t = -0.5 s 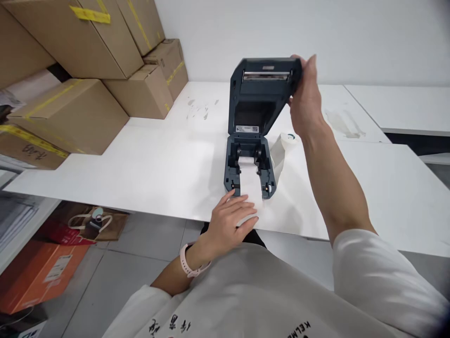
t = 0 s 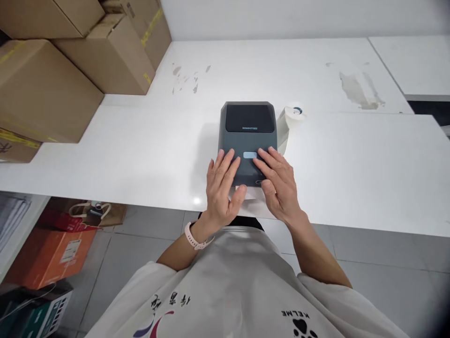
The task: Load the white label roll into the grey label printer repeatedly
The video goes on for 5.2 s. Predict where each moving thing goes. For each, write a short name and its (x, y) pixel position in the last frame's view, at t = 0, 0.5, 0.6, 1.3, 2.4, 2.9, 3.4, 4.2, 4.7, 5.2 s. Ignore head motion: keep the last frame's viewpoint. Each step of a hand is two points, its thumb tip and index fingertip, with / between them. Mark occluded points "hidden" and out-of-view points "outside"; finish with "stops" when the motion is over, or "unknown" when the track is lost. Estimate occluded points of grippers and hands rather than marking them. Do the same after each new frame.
grey label printer: (248, 143) (249, 144) (250, 143) (249, 144) (249, 119) (247, 117) (248, 116) (248, 115) (246, 115) (244, 114)
small white label roll: (241, 146) (241, 146) (241, 146) (241, 146) (241, 146) (250, 148) (305, 147) (312, 153) stops
large white label roll: (293, 117) (293, 117) (293, 117) (293, 117) (293, 117) (293, 117) (293, 117) (257, 116) (240, 138) (244, 137)
left hand: (240, 186)/(239, 157) (225, 198)/(232, 197) (229, 199)/(236, 211) (251, 191)/(249, 208) (227, 146)/(225, 116) (227, 143)/(224, 117) (229, 142)/(226, 119) (226, 143)/(218, 116) (225, 144)/(219, 117) (231, 145)/(221, 124)
right hand: (264, 179)/(250, 158) (269, 175)/(248, 161) (271, 176)/(249, 162) (249, 168)/(244, 157) (246, 109)/(235, 110) (255, 157)/(241, 145) (306, 155)/(304, 140) (257, 136)/(252, 115) (236, 152)/(228, 135) (231, 194)/(224, 169)

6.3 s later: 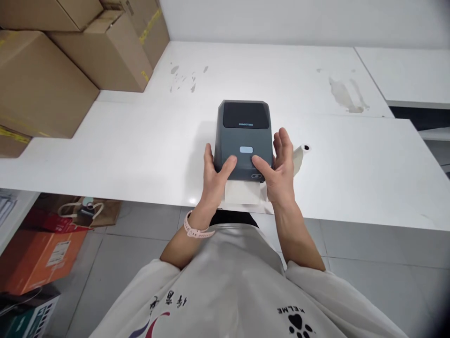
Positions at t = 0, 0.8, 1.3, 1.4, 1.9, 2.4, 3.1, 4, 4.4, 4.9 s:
grey label printer: (244, 140) (244, 143) (245, 142) (245, 142) (244, 140) (245, 142) (243, 110) stops
large white label roll: (241, 135) (241, 135) (241, 135) (241, 135) (241, 135) (241, 135) (241, 135) (298, 101) (288, 112) (284, 114)
left hand: (231, 157)/(208, 141) (232, 191)/(221, 182) (239, 190)/(228, 202) (237, 189)/(228, 201) (236, 186)/(228, 200) (216, 176)/(212, 153) (227, 136)/(216, 106) (224, 143)/(215, 111) (224, 143)/(217, 112) (225, 143)/(219, 112)
right hand: (252, 159)/(279, 129) (255, 158)/(270, 138) (250, 155)/(273, 124) (248, 151)/(268, 118) (246, 150)/(268, 112) (260, 172)/(275, 149) (273, 40)/outside (288, 128)/(275, 77) (280, 122)/(285, 98) (308, 158)/(299, 146)

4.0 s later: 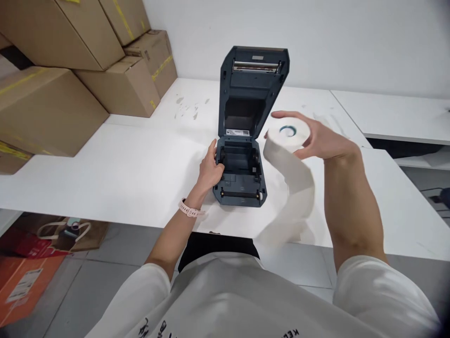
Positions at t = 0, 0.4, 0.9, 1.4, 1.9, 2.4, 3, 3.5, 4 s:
small white label roll: (298, 177) (298, 177) (298, 179) (233, 160) (234, 164) stops
large white label roll: (288, 138) (281, 142) (276, 146) stops
left hand: (223, 167)/(216, 139) (223, 167)/(217, 139) (224, 167)/(219, 139) (224, 167)/(219, 140) (227, 166)/(218, 141) (230, 165)/(219, 141) (231, 165)/(220, 141) (231, 165)/(221, 141) (240, 196)/(240, 183)
right hand: (281, 159)/(268, 117) (274, 150)/(277, 130) (302, 184)/(293, 172) (235, 161)/(228, 155) (238, 188)/(229, 183) (235, 196)/(230, 185) (235, 203)/(231, 186) (234, 203)/(234, 189) (298, 124)/(298, 101)

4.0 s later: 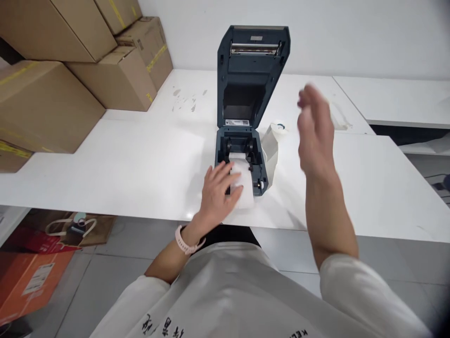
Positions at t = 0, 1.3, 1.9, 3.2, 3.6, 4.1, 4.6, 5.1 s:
grey label printer: (241, 130) (238, 164) (237, 161) (238, 140) (239, 134) stops
small white label roll: (238, 157) (238, 157) (238, 157) (238, 157) (238, 157) (235, 159) (311, 155) (300, 153)
left hand: (241, 186)/(241, 173) (225, 188)/(216, 185) (244, 208)/(238, 214) (219, 159)/(213, 131) (217, 159)/(212, 132) (216, 159)/(213, 133) (216, 158)/(216, 134) (218, 157)/(213, 132)
right hand: (299, 107)/(299, 84) (254, 177)/(244, 165) (248, 178)/(242, 166) (258, 104)/(247, 107) (256, 101)/(246, 92) (242, 162)/(231, 159) (302, 162)/(300, 155) (282, 143)/(277, 126)

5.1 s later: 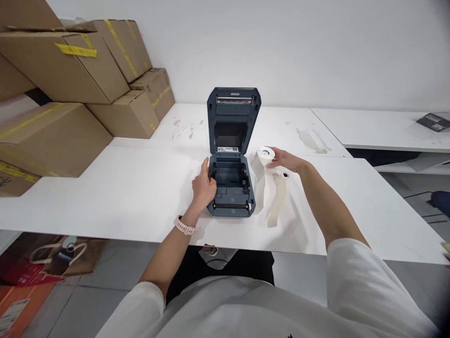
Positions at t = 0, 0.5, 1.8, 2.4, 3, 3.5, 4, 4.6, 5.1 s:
grey label printer: (231, 157) (231, 157) (230, 156) (232, 171) (232, 180) (231, 180) (232, 180) (231, 182) (230, 168)
large white label roll: (265, 157) (239, 160) (229, 174) stops
left hand: (211, 180)/(207, 158) (210, 180)/(206, 160) (216, 176)/(210, 163) (199, 166)/(209, 163) (221, 185)/(218, 173) (208, 213)/(214, 233) (219, 221)/(216, 243) (212, 204)/(206, 186) (215, 172)/(206, 148)
right hand: (268, 167)/(263, 152) (237, 178)/(230, 162) (246, 186)/(235, 169) (276, 134)/(247, 139) (247, 190)/(249, 174) (248, 190)/(249, 175) (238, 188)/(256, 164) (245, 197)/(256, 177) (259, 157)/(269, 129)

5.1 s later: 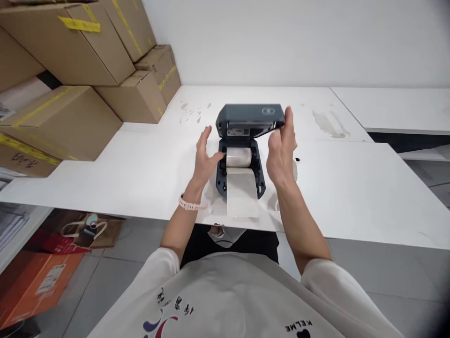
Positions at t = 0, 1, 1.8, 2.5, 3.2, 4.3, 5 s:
grey label printer: (241, 148) (239, 136) stops
small white label roll: (296, 161) (296, 161) (296, 161) (233, 157) (235, 162) stops
large white label roll: (238, 158) (247, 149) (281, 139) stops
left hand: (224, 154)/(215, 130) (225, 163)/(215, 139) (226, 164)/(218, 139) (225, 164)/(219, 138) (227, 164)/(220, 139) (232, 163)/(221, 137) (216, 143)/(220, 137)
right hand: (273, 136)/(285, 105) (249, 162)/(238, 126) (297, 158)/(294, 144) (236, 158)/(230, 153) (235, 214)/(230, 187) (247, 195)/(237, 190) (313, 72)/(307, 52)

